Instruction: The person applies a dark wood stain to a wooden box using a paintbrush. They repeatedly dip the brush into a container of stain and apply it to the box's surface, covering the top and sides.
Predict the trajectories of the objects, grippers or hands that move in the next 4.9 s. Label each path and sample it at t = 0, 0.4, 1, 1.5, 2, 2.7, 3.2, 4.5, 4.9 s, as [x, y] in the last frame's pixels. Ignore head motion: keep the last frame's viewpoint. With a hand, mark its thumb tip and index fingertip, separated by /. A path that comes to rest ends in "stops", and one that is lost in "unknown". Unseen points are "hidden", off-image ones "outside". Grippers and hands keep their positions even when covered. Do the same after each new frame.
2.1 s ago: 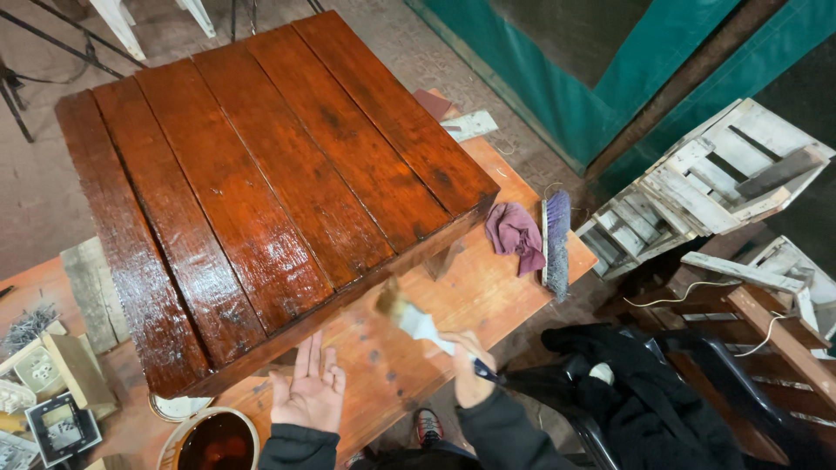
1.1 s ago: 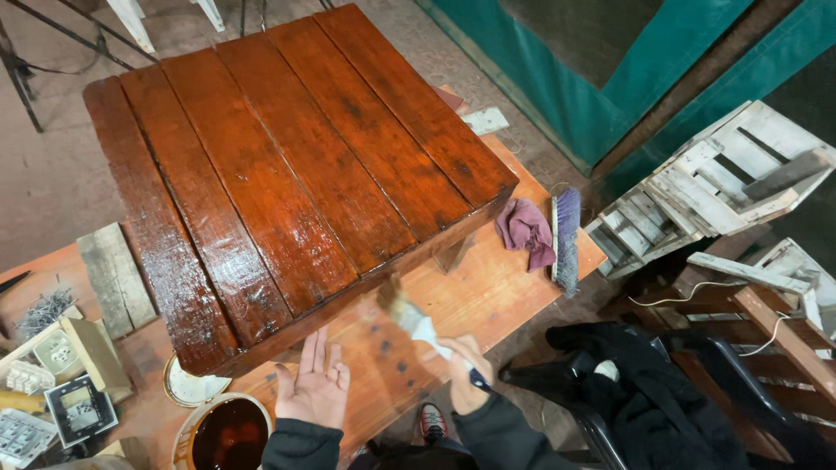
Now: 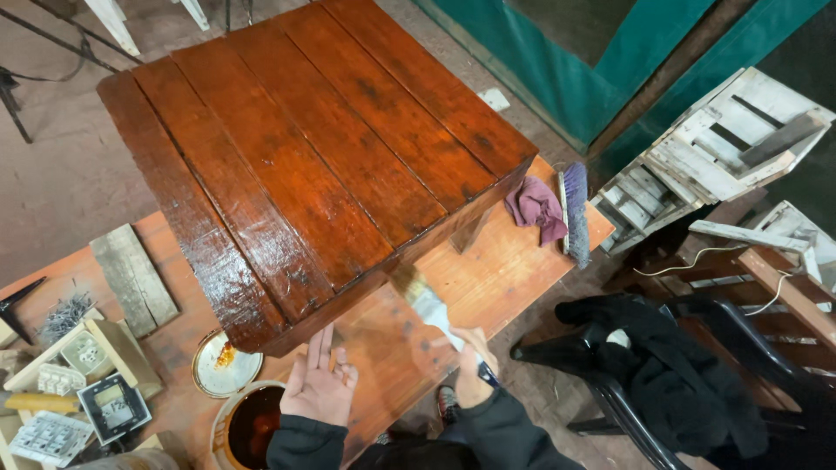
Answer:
paintbrush with white and dark blue handle: [440, 320] [408, 340] [404, 343] [473, 279] [459, 299] [471, 290] [425, 336] [499, 341] [464, 330]
left hand: [297, 356]/[320, 330] [307, 359]/[319, 332] [301, 362]/[315, 333] [304, 358]/[313, 331] [314, 357]/[312, 333] [308, 365]/[307, 339] [261, 384]/[301, 335] [269, 386]/[290, 376] [266, 379]/[296, 365]
right hand: [469, 347]/[449, 332] [432, 352]/[415, 343] [424, 363]/[411, 349] [490, 300]/[477, 298] [482, 306]/[466, 305] [481, 308]/[465, 313] [443, 358]/[429, 350] [533, 331]/[512, 336] [489, 336]/[482, 337]

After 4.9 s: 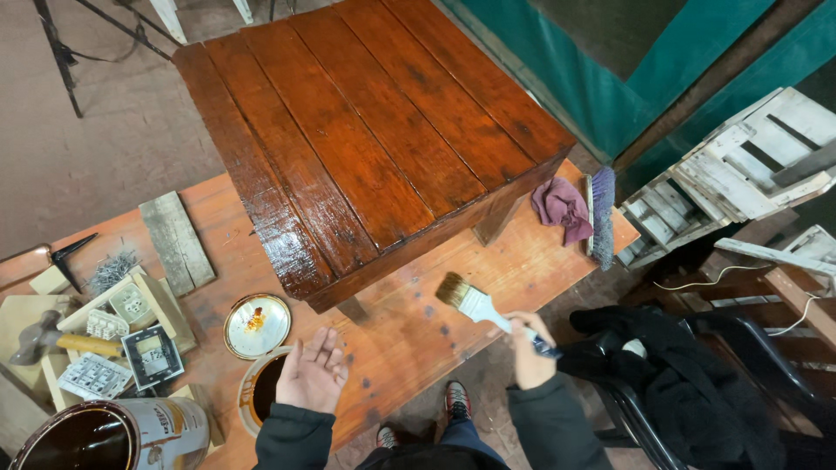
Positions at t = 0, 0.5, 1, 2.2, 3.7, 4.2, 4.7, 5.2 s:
paintbrush with white and dark blue handle: [489, 312] [403, 343] [425, 314] [408, 307] [470, 209] [441, 219] [497, 241] [459, 295]
left hand: [298, 342]/[325, 333] [276, 334]/[325, 316] [273, 333]/[325, 314] [288, 370]/[321, 330] [330, 334]/[363, 312] [328, 331]/[366, 304] [321, 335]/[359, 306] [328, 342]/[354, 308]
right hand: [514, 319]/[506, 321] [423, 369]/[410, 357] [431, 343]/[425, 329] [436, 325]/[421, 319] [516, 203]/[496, 195] [481, 219]/[468, 209] [541, 269]/[528, 265] [498, 349]/[501, 328]

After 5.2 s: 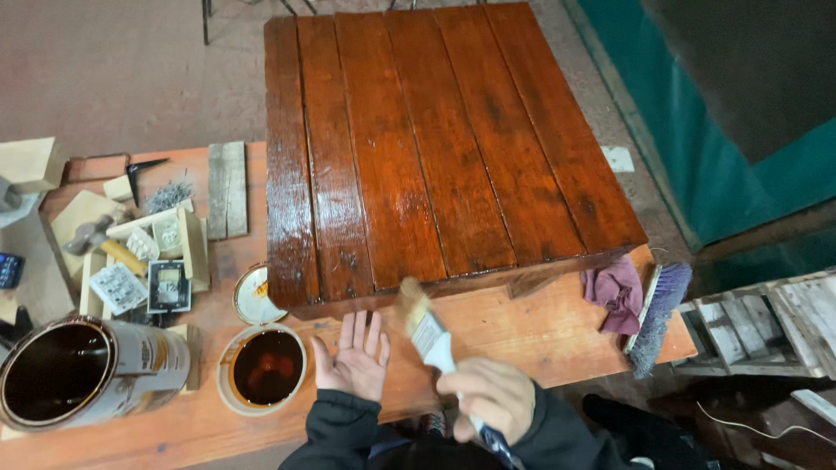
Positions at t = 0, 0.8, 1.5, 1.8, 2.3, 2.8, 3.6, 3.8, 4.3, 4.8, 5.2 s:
paintbrush with white and dark blue handle: [441, 356] [435, 398] [279, 346] [277, 339] [288, 333] [351, 361] [427, 403] [472, 402] [628, 358] [646, 320] [629, 325]
left hand: [310, 339]/[352, 312] [310, 387]/[349, 362] [272, 397]/[271, 400] [273, 395]/[274, 395] [275, 392]/[277, 393] [284, 391]/[285, 390] [279, 380]/[283, 382] [297, 364]/[317, 370] [354, 326]/[384, 319] [352, 318]/[381, 306] [352, 312]/[380, 310]
right hand: [456, 438]/[474, 410] [456, 449]/[465, 429] [288, 338]/[285, 334] [277, 328]/[280, 326] [290, 325]/[294, 320] [391, 354]/[375, 359] [461, 429]/[449, 423] [503, 432]/[494, 415] [664, 413]/[648, 376] [676, 359]/[657, 334] [660, 365]/[641, 342]

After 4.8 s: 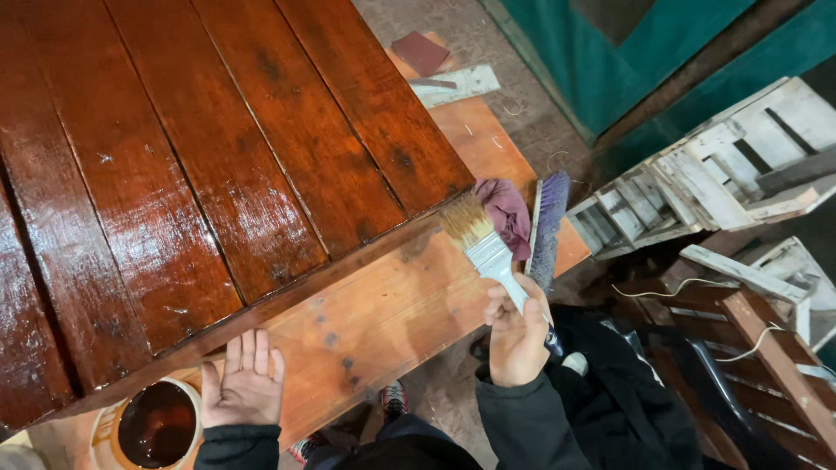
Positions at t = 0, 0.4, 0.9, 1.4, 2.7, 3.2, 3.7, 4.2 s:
paintbrush with white and dark blue handle: [500, 269] [485, 281] [482, 281] [472, 283] [392, 336] [354, 363] [376, 349] [306, 385]
left hand: [203, 364]/[237, 337] [198, 360]/[235, 343] [193, 364]/[234, 345] [192, 365]/[233, 345] [184, 370]/[226, 352] [190, 366]/[229, 349] [201, 371]/[241, 351] [171, 386]/[205, 364]
right hand: [532, 302]/[515, 279] [517, 315]/[501, 294] [512, 320]/[499, 296] [501, 320]/[485, 294] [413, 384]/[411, 349] [385, 407]/[373, 379] [394, 397]/[390, 358] [327, 433]/[317, 391]

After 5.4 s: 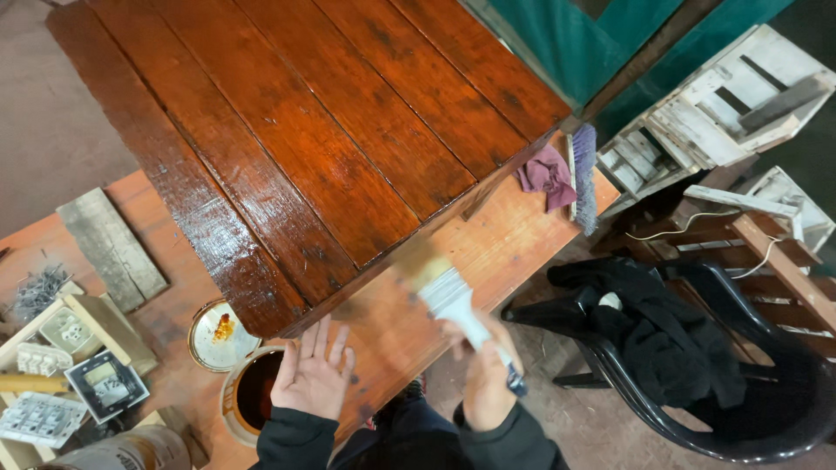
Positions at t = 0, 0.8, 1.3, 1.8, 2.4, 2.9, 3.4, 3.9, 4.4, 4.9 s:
paintbrush with white and dark blue handle: [457, 309] [432, 327] [425, 323] [393, 359] [406, 343] [372, 369] [338, 402] [354, 404] [351, 399] [405, 337]
left hand: [289, 343]/[315, 322] [266, 359]/[300, 332] [255, 349]/[295, 334] [254, 347]/[302, 329] [247, 353]/[298, 333] [243, 357]/[298, 331] [234, 368]/[290, 340] [209, 391]/[268, 355] [211, 398]/[265, 365] [218, 401]/[269, 368]
right hand: [491, 346]/[471, 314] [464, 356]/[448, 330] [458, 361]/[439, 329] [430, 392]/[409, 363] [432, 387]/[424, 349] [402, 407]/[384, 374] [374, 429]/[341, 417] [366, 461]/[355, 418] [371, 426]/[347, 429] [418, 404]/[407, 361]

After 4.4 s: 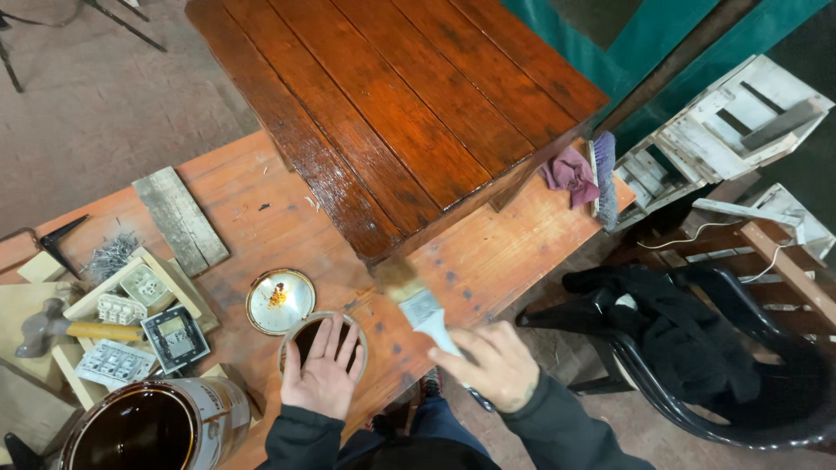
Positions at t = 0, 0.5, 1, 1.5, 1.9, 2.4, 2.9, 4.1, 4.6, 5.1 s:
paintbrush with white and dark blue handle: [434, 325] [474, 282] [490, 275] [551, 225] [543, 226] [577, 206] [583, 202] [622, 165] [588, 195] [642, 145]
left hand: [288, 342]/[331, 320] [295, 344]/[335, 322] [329, 329]/[364, 307] [346, 312]/[381, 276] [378, 302]/[399, 268] [383, 294]/[404, 262] [390, 289]/[407, 260] [371, 299]/[395, 257] [373, 298]/[399, 256] [373, 301]/[397, 264]
right hand: [450, 350]/[434, 347] [487, 338]/[474, 303] [515, 313]/[497, 294] [571, 260]/[554, 241] [567, 256]/[557, 244] [595, 227]/[582, 217] [602, 226]/[596, 215] [644, 188]/[628, 178] [615, 207]/[602, 204] [677, 162]/[650, 153]

